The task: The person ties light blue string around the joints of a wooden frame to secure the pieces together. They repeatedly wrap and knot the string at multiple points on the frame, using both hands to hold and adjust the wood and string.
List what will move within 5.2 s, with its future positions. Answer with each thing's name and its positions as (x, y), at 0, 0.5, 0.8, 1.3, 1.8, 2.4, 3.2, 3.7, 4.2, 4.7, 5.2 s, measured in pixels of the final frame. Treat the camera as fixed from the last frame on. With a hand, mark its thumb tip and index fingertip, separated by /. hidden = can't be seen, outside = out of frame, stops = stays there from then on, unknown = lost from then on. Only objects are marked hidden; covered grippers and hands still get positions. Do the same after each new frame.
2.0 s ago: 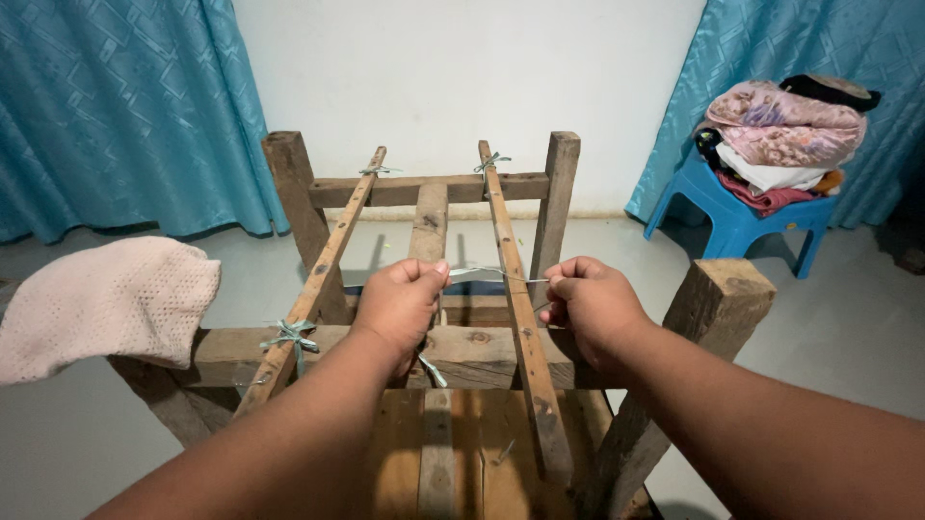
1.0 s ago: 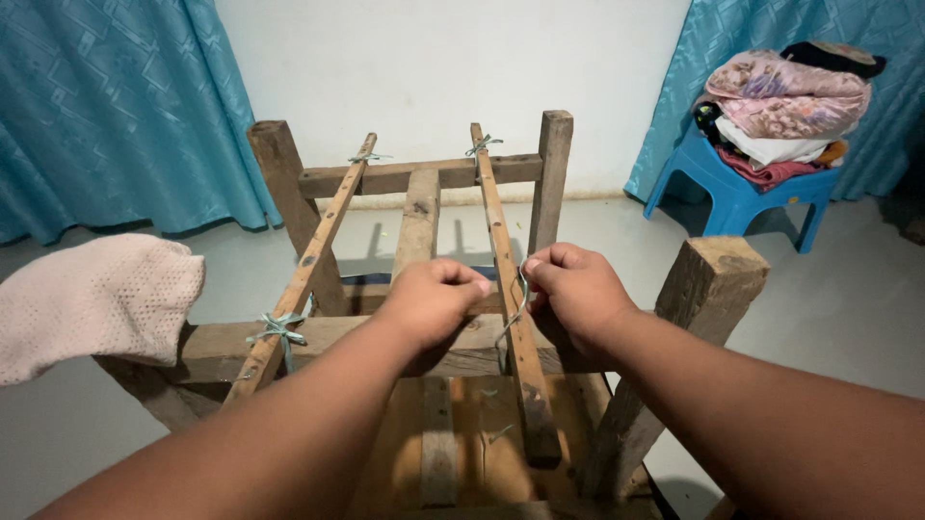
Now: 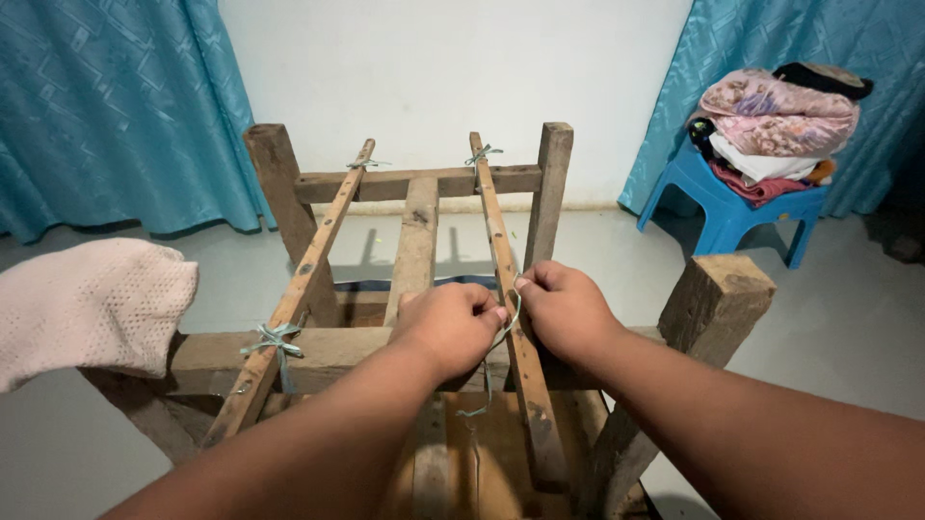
light blue string: (506, 328) (508, 329) (517, 325) (510, 335) (508, 339) (498, 334) (477, 270) (463, 280) (480, 269) (493, 263) (481, 282)
left hand: (503, 311)/(495, 317) (503, 311)/(497, 318) (505, 309)/(497, 316) (501, 312)/(496, 318) (504, 313)/(495, 321) (512, 310)/(494, 313) (461, 267)/(463, 291) (464, 269)/(461, 289) (471, 274)/(463, 293) (466, 274)/(463, 286) (473, 278)/(467, 292)
right hand: (518, 281)/(519, 293) (513, 284)/(514, 295) (517, 277)/(515, 295) (512, 286)/(513, 301) (515, 287)/(515, 301) (507, 298)/(506, 292) (531, 269)/(527, 278) (525, 252)/(516, 245) (505, 254)/(502, 259) (553, 242)/(552, 236) (487, 282)/(489, 280)

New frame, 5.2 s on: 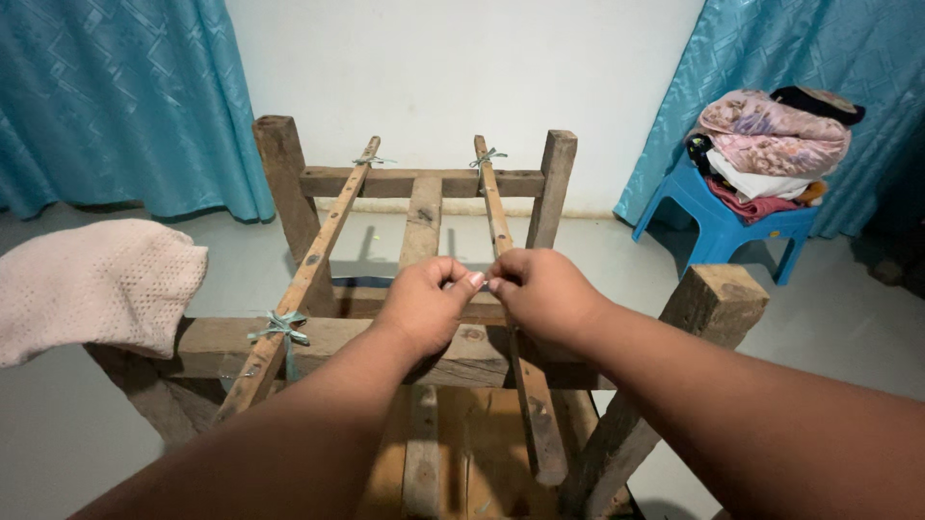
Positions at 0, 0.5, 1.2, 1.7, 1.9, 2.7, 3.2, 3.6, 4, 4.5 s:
light blue string: (486, 283) (524, 260) (536, 267) (537, 283) (538, 277) (544, 261) (538, 267) (537, 275) (537, 276) (531, 292)
left hand: (477, 279)/(471, 293) (474, 274)/(466, 291) (452, 257)/(457, 272) (486, 243)/(487, 249) (455, 224)/(460, 238) (452, 276)/(451, 270) (487, 289)/(483, 288) (514, 326)/(517, 322) (520, 330)/(513, 319) (492, 301)/(491, 302)
right hand: (492, 284)/(493, 282) (568, 257)/(570, 269) (568, 277)/(571, 287) (564, 281)/(565, 292) (569, 276)/(570, 285) (565, 280)/(566, 290) (560, 283)/(563, 293) (554, 287)/(561, 297) (556, 289)/(561, 296) (556, 307)/(558, 313)

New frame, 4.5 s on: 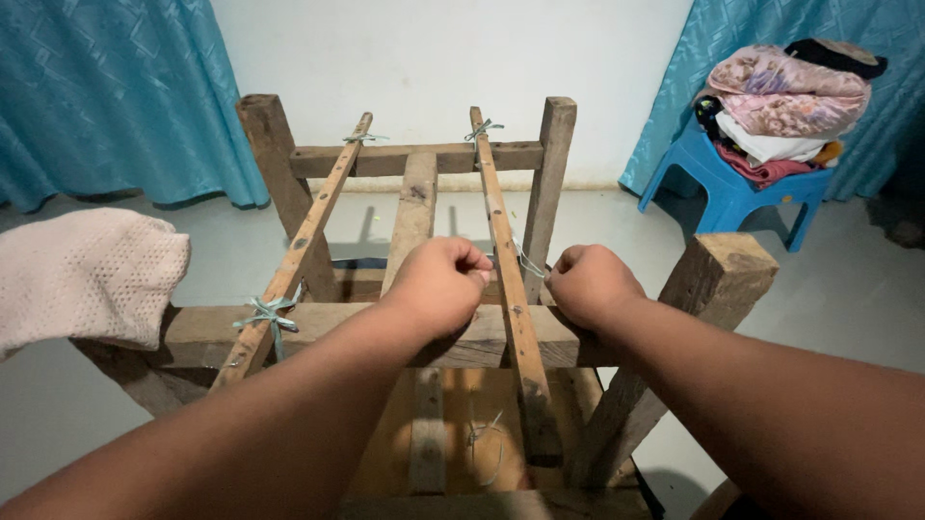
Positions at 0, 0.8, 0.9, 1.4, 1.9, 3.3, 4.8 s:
light blue string: (528, 264) (488, 281) (489, 282) (492, 278) (473, 261) (528, 297) (535, 285)
left hand: (487, 275)/(486, 276) (496, 293)/(491, 276) (496, 292)/(494, 279) (481, 273)/(477, 276) (430, 238)/(428, 250) (460, 266)/(464, 272) (471, 270)/(470, 274)
right hand: (554, 279)/(557, 285) (528, 296)/(527, 303) (525, 296)/(524, 302) (528, 284)/(531, 294) (533, 280)/(537, 293) (540, 285)/(544, 297) (549, 290)/(542, 290)

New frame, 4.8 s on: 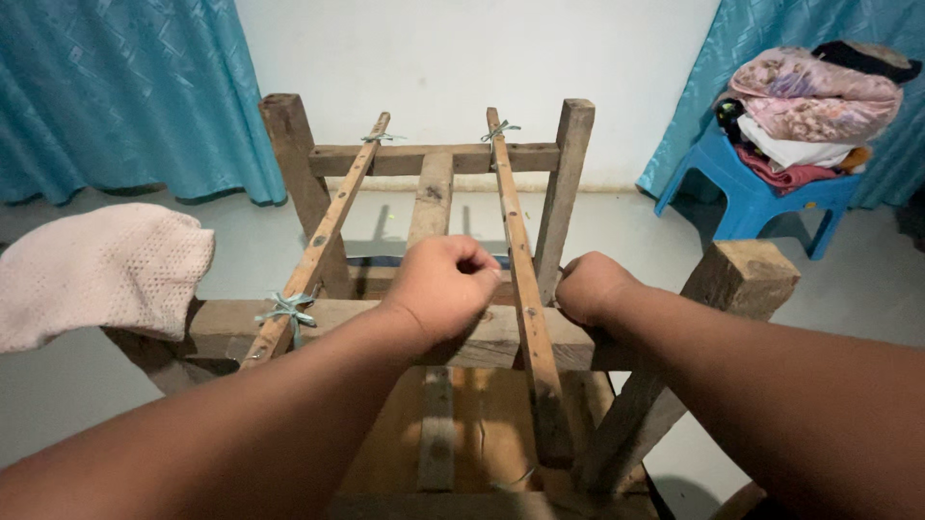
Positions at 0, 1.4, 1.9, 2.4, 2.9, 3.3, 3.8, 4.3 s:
light blue string: (555, 286) (550, 290) (548, 284) (543, 278) (488, 281) (515, 281) (513, 281) (520, 284)
left hand: (492, 270)/(491, 274) (517, 302)/(502, 298) (504, 304)/(507, 299) (478, 237)/(484, 249) (414, 232)/(419, 224) (509, 262)/(504, 251) (530, 292)/(522, 283) (530, 287)/(526, 279)
right hand: (569, 292)/(561, 292) (549, 298)/(544, 298) (540, 300)/(529, 289) (548, 272)/(550, 288) (550, 275)/(547, 290) (564, 267)/(557, 277) (540, 273)/(548, 301) (543, 279)/(548, 300)

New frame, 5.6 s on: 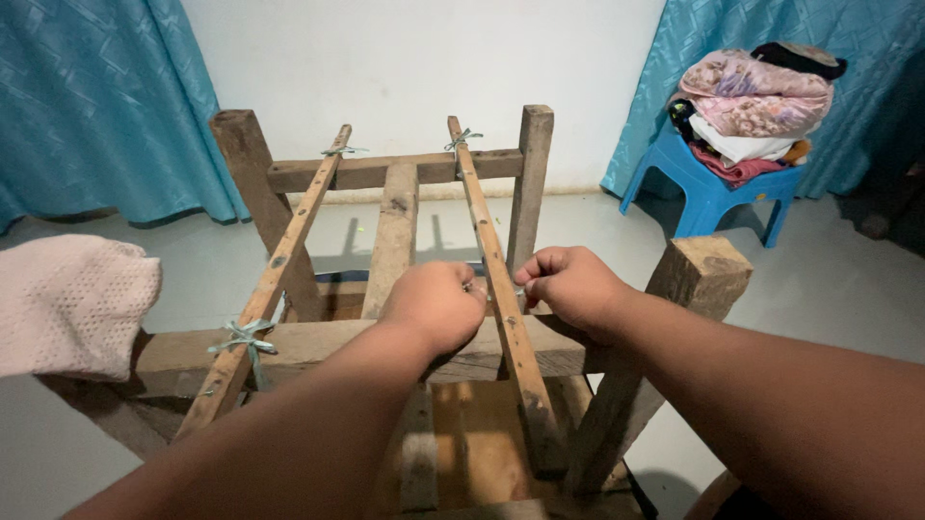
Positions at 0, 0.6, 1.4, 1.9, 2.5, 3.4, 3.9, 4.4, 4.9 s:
light blue string: (477, 289) (458, 282) (516, 280) (493, 292) (471, 293) (480, 304) (470, 330) stops
left hand: (478, 290)/(474, 289) (435, 260)/(425, 271) (488, 287)/(466, 280) (486, 305)/(478, 299) (480, 301)/(467, 292) (487, 317)/(496, 297) (500, 378)/(493, 319) (498, 381)/(488, 333) (495, 379)/(490, 319)
right hand: (530, 289)/(520, 286) (530, 287)/(522, 287) (520, 282)/(524, 291) (526, 274)/(522, 281) (542, 281)/(530, 276) (536, 308)/(522, 307) (522, 304)/(513, 298) (524, 304)/(516, 301) (531, 298)/(519, 292)

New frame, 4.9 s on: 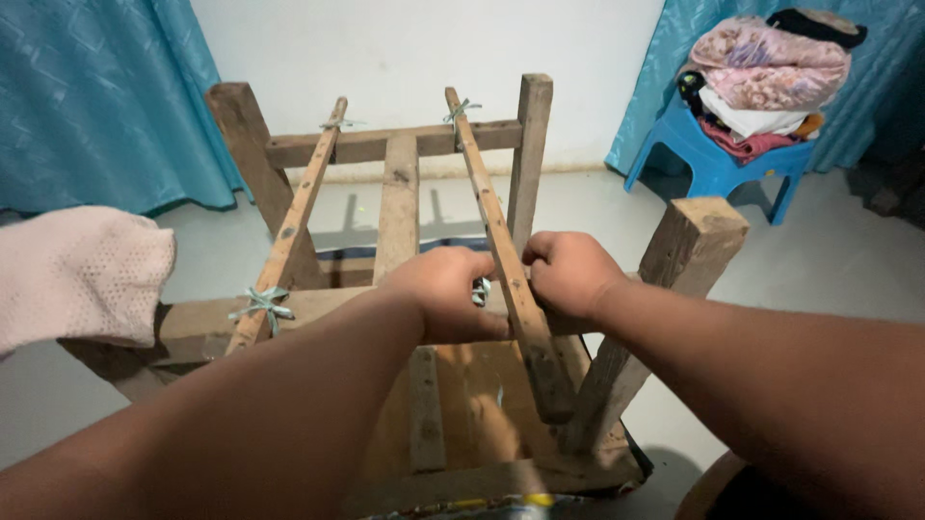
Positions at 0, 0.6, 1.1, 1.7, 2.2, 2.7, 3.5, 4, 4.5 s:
light blue string: (480, 292) (487, 289) (489, 288) (488, 290) (491, 291) (492, 290) (499, 271) (545, 291) (547, 291)
left hand: (506, 340)/(499, 284) (514, 337)/(505, 275) (516, 340)/(501, 274) (511, 338)/(498, 276) (508, 339)/(503, 277) (509, 330)/(499, 278) (490, 278)/(486, 280) (496, 271)/(483, 277) (494, 251)/(481, 268)
right hand: (539, 264)/(527, 259) (592, 253)/(583, 263) (604, 387)/(606, 384) (532, 401)/(510, 361) (511, 389)/(499, 347) (549, 415)/(556, 414) (569, 280)/(567, 279) (570, 249)/(563, 255) (573, 239)/(563, 247)

